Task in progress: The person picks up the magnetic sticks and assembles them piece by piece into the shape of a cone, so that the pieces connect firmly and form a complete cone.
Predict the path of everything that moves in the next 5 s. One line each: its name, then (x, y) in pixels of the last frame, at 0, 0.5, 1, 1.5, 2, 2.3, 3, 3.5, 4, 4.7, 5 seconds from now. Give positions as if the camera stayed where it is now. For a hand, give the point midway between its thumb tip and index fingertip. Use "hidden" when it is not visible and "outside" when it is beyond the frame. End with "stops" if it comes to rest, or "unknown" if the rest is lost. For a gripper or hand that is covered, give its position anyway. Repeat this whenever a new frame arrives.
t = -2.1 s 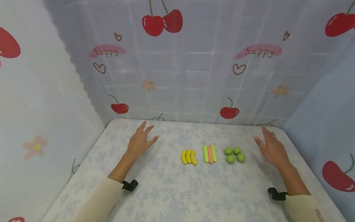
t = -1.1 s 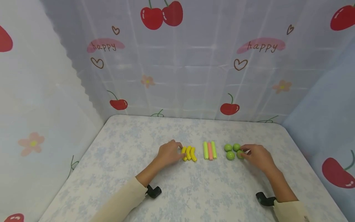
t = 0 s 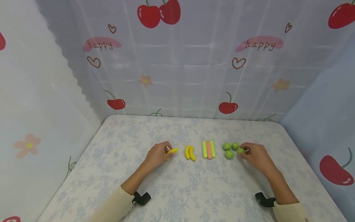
yellow curved magnetic stick: (172, 152) (172, 156) (176, 163) (179, 166) (181, 170) (182, 171) (183, 177) stops
green magnetic ball: (241, 151) (231, 150) (216, 152) (198, 157) (191, 162) (191, 163) (190, 165) (187, 163) (187, 163) (185, 161) (185, 160)
left hand: (175, 153) (177, 156) (181, 162) (185, 166) (187, 169) (188, 169) (189, 171) (187, 170) stops
right hand: (241, 152) (231, 150) (217, 153) (199, 158) (193, 161) (192, 162) (195, 156) (196, 153) (192, 155) (193, 153) (195, 153)

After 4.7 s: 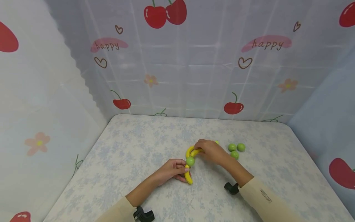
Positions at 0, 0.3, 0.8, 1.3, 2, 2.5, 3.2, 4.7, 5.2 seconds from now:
yellow curved magnetic stick: (187, 176) (187, 175) (187, 174) (187, 176) (190, 184) (192, 186) stops
yellow curved magnetic stick: (196, 152) (198, 151) (200, 153) (198, 154) (193, 159) stops
green magnetic ball: (190, 161) (190, 160) (189, 159) (188, 161) (187, 170) (186, 173) stops
right hand: (198, 153) (200, 153) (201, 155) (199, 156) (195, 160) (193, 161) (207, 149) (237, 154) (236, 161)

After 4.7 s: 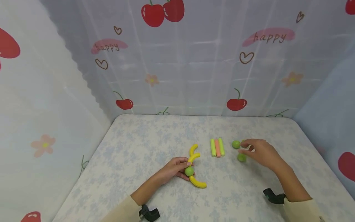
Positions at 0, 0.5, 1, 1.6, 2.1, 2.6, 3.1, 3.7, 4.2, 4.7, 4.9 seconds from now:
yellow curved magnetic stick: (196, 184) (197, 184) (197, 183) (197, 184) (197, 184) (201, 186) (201, 191) (201, 192) (200, 191) stops
yellow curved magnetic stick: (192, 158) (193, 158) (192, 157) (193, 157) (192, 158) (193, 161) (189, 169) (187, 171) stops
green magnetic ball: (189, 171) (189, 171) (190, 172) (189, 172) (189, 172) (191, 176) (190, 182) stops
green magnetic ball: (241, 157) (241, 158) (232, 154) (213, 153) (204, 155) (202, 157) (198, 161) (195, 163) (194, 162) stops
right hand: (241, 151) (239, 158) (233, 154) (215, 154) (206, 155) (204, 157) (200, 160) (198, 147) (192, 148) (194, 150) (197, 148)

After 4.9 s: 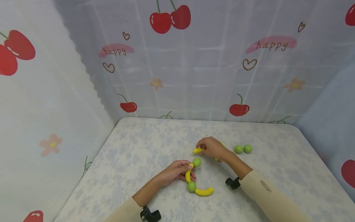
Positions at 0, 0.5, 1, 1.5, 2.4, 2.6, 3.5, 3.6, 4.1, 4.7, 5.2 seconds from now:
yellow curved magnetic stick: (204, 192) (205, 191) (205, 189) (206, 189) (213, 190) (213, 191) (214, 191) (214, 191) (213, 185) (210, 181) (209, 178)
yellow curved magnetic stick: (188, 173) (188, 173) (188, 172) (188, 172) (190, 185) (190, 186) (190, 185) (190, 185) (191, 188) stops
yellow curved magnetic stick: (199, 150) (206, 151) (208, 158) (207, 160) (200, 166) (200, 166) (201, 167) (201, 167) (193, 166) (189, 165) (190, 165)
green magnetic ball: (191, 186) (192, 186) (192, 185) (193, 185) (201, 193) (201, 193) (202, 194) (202, 194) (205, 192) stops
green magnetic ball: (197, 162) (196, 161) (196, 160) (196, 160) (191, 170) (190, 171) (191, 173) (191, 173) (187, 175) (184, 176) (184, 177)
left hand: (195, 168) (195, 167) (194, 167) (195, 168) (189, 179) (188, 180) (204, 166) (204, 166) (198, 166) (193, 166) (194, 165)
right hand: (200, 151) (207, 153) (209, 160) (207, 162) (201, 167) (202, 167) (221, 186) (220, 187) (216, 179) (211, 174) (232, 149)

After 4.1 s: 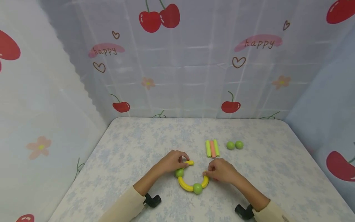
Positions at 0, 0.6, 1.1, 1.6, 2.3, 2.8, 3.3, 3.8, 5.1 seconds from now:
yellow curved magnetic stick: (205, 182) (202, 178) stops
green magnetic ball: (239, 145) (239, 145) (239, 145) (239, 145) (239, 145) (234, 140) (214, 148) (198, 157) (192, 162)
right hand: (208, 176) (204, 171) (224, 145) (239, 142) (240, 144) (234, 139) (215, 148) (200, 157) (193, 160)

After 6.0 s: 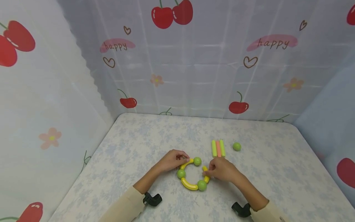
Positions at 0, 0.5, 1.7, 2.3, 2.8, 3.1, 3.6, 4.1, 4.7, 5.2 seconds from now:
yellow curved magnetic stick: (189, 186) (192, 186) (196, 187) stops
green magnetic ball: (202, 185) (205, 183) (208, 181) stops
lime green straight magnetic stick: (222, 148) (222, 148) (222, 148) (222, 148) (221, 148) (221, 148) (223, 145) (215, 143) (209, 144) (200, 149)
right hand: (208, 175) (209, 172) (209, 166) (225, 149) (225, 148) (224, 148) (225, 145) (218, 142) (210, 145) (202, 150)

